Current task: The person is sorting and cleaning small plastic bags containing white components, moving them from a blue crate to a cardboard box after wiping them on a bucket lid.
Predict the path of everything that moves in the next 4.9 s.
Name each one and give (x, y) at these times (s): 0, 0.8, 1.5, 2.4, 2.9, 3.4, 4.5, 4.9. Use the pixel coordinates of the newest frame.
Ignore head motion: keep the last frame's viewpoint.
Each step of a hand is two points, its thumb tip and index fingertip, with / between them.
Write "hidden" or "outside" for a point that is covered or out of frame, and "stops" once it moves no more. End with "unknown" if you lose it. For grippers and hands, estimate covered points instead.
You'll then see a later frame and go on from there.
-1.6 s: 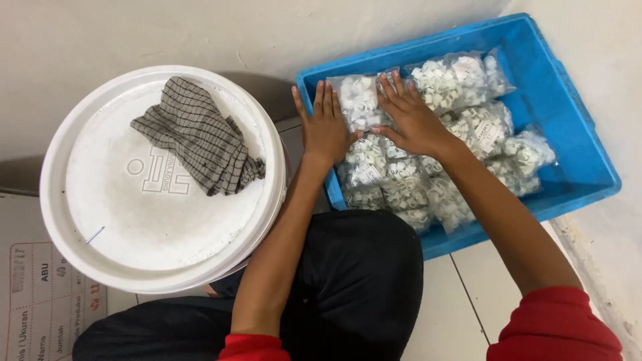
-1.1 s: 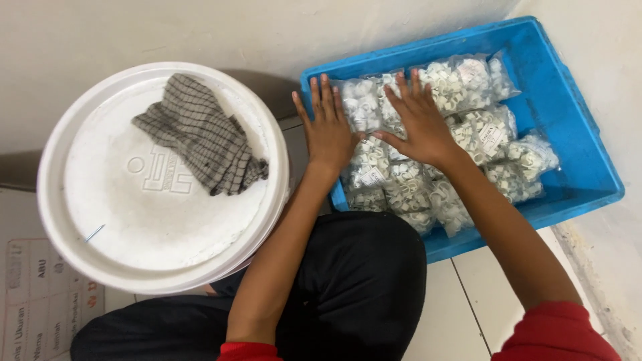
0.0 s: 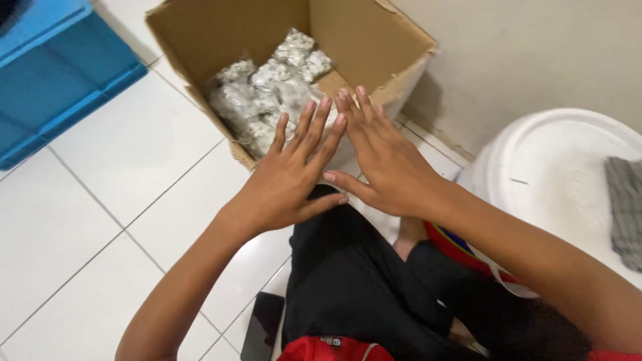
clear bag of white clips: (271, 76) (271, 76) (271, 76) (278, 71) (278, 74) (279, 75) (534, 91) (612, 192)
left hand: (351, 197)/(343, 120) (258, 74)/(288, 16) (258, 85)/(260, 61) (268, 92)/(265, 69) (273, 82)/(265, 64) (278, 89)/(266, 70) (514, 131)/(522, 59) (608, 222)/(608, 165)
right hand: (325, 177)/(336, 102) (288, 48)/(290, 7) (289, 88)/(287, 76) (286, 80)/(291, 71) (286, 97)/(291, 79) (284, 91)/(295, 78) (520, 146)/(582, 89) (609, 244)/(633, 217)

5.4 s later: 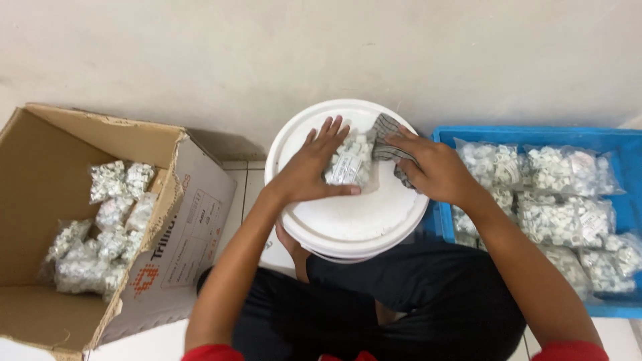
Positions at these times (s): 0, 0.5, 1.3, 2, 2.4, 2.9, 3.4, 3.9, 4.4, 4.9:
gray checkered cloth: (393, 145) (347, 161) (381, 142) (378, 132) (378, 132) (378, 132) (378, 132) (378, 132) (391, 142) (353, 158)
clear bag of white clips: (352, 160) (344, 175) (349, 163) (340, 171) (338, 169) (341, 158) (344, 175) (337, 169) (346, 172) (339, 180)
left hand: (360, 197)/(349, 128) (358, 201)/(338, 129) (364, 205)/(339, 129) (327, 202)/(311, 134) (327, 200)/(313, 143) (324, 181)/(322, 141) (325, 164)/(305, 169) (327, 190)/(312, 159) (360, 210)/(335, 135) (359, 213)/(332, 133)
right hand: (402, 160)/(387, 141) (344, 194)/(332, 152) (376, 142)/(372, 123) (359, 194)/(364, 148) (356, 194)/(362, 148) (361, 180)/(364, 137) (363, 165)/(371, 163) (357, 188)/(362, 160) (393, 143)/(392, 132) (350, 176)/(333, 151)

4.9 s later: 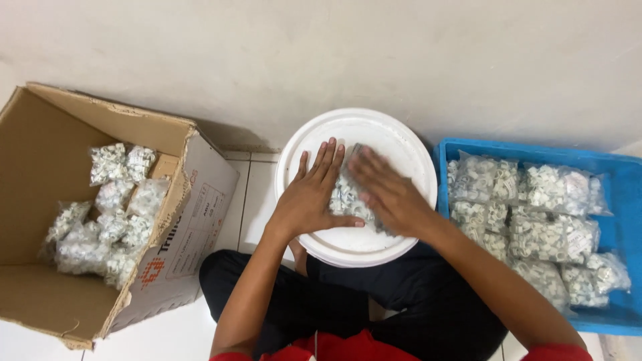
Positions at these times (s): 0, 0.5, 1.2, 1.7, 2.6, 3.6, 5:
gray checkered cloth: (363, 175) (381, 164) (391, 162) stops
clear bag of white clips: (348, 197) (352, 189) (348, 193) (361, 193) (532, 214) (475, 216) hidden
left hand: (364, 230)/(344, 148) (363, 227)/(346, 155) (348, 231)/(320, 171) (359, 231)/(332, 175) (514, 241)/(507, 189) (474, 245)/(457, 193) (128, 219)/(83, 173)
right hand: (360, 194)/(345, 169) (373, 169)/(364, 147) (363, 232)/(375, 181) (367, 254)/(383, 181) (523, 246)/(556, 206) (467, 248)/(492, 209) (132, 221)/(92, 166)

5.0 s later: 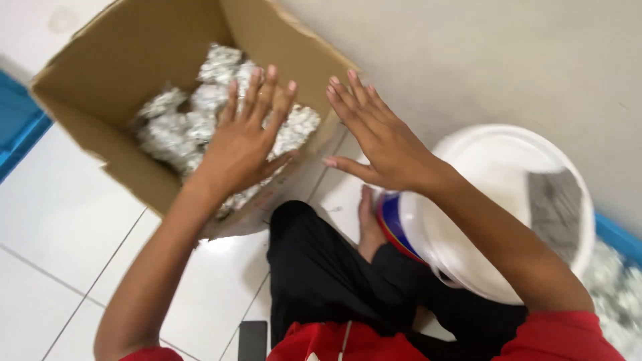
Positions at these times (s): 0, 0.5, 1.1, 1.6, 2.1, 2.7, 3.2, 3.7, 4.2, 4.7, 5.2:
clear bag of white clips: hidden (278, 133) (278, 133) (272, 131) (265, 122) (263, 121) (258, 121) (239, 88) (340, 100) (523, 221) (534, 226)
left hand: (296, 151)/(292, 87) (229, 125)/(235, 74) (268, 152)/(263, 122) (264, 144)/(256, 129) (251, 132)/(250, 113) (254, 141)/(254, 135) (252, 148)/(233, 124) (257, 109)/(213, 76) (349, 144)/(297, 46) (514, 252)/(511, 172) (527, 263)/(547, 180)
right hand: (326, 162)/(330, 90) (264, 111)/(233, 74) (299, 130)/(281, 112) (296, 136)/(282, 105) (278, 127)/(286, 116) (277, 120)/(260, 95) (271, 135)/(270, 110) (244, 101)/(252, 74) (348, 144)/(371, 102) (540, 262)/(541, 227) (559, 229)/(568, 196)

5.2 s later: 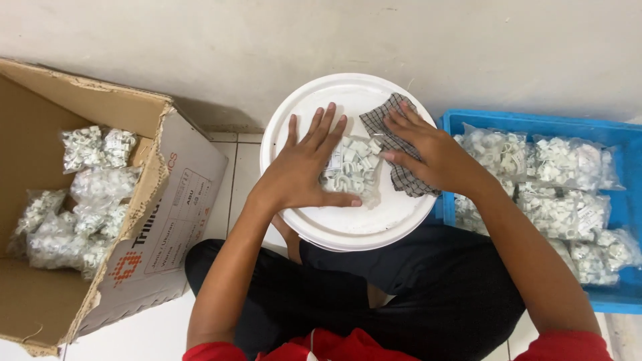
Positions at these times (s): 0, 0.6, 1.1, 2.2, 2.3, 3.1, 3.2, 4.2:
gray checkered cloth: (398, 142) (344, 164) (352, 160) (397, 125) (397, 125) (397, 125) (397, 125) (377, 162)
clear bag of white clips: (352, 167) (336, 182) (341, 182) (351, 150) (352, 148) (351, 176) stops
left hand: (362, 207)/(347, 118) (351, 206)/(333, 114) (355, 213)/(337, 121) (333, 189)/(323, 127) (332, 180)/(325, 125) (324, 174)/(317, 188) (318, 177)/(316, 185) (364, 225)/(339, 120)
right hand: (385, 157)/(382, 122) (345, 194)/(320, 160) (357, 178)/(336, 149) (374, 168)/(377, 138) (383, 167)/(384, 141) (387, 170)/(395, 202) (390, 179)/(392, 208) (376, 185)/(368, 146)

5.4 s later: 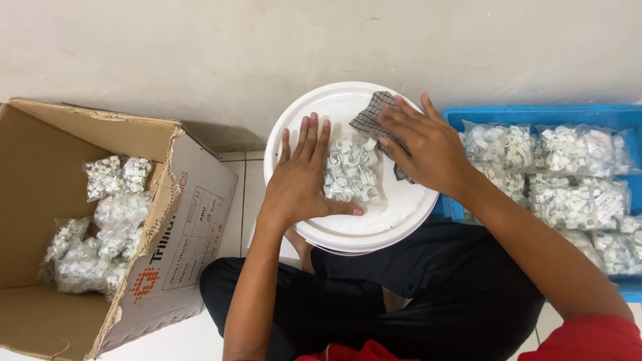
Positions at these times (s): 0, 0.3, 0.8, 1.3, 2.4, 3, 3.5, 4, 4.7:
clear bag of white clips: (351, 169) (348, 162) (349, 166) (468, 151) (543, 184) (560, 188) hidden hidden hidden
left hand: (363, 220)/(328, 124) (363, 204)/(305, 130) (357, 206)/(315, 154) (448, 193)/(415, 132) (512, 208)/(515, 169) (538, 210)/(548, 167) (399, 250)/(383, 176) (42, 299)/outside (114, 233)/(103, 212)
right hand: (379, 141)/(378, 122) (380, 196)/(376, 143) (365, 201)/(369, 139) (464, 205)/(510, 108) (538, 211)/(558, 175) (561, 214)/(580, 180) (405, 245)/(380, 181) (66, 274)/(8, 252) (116, 225)/(92, 215)

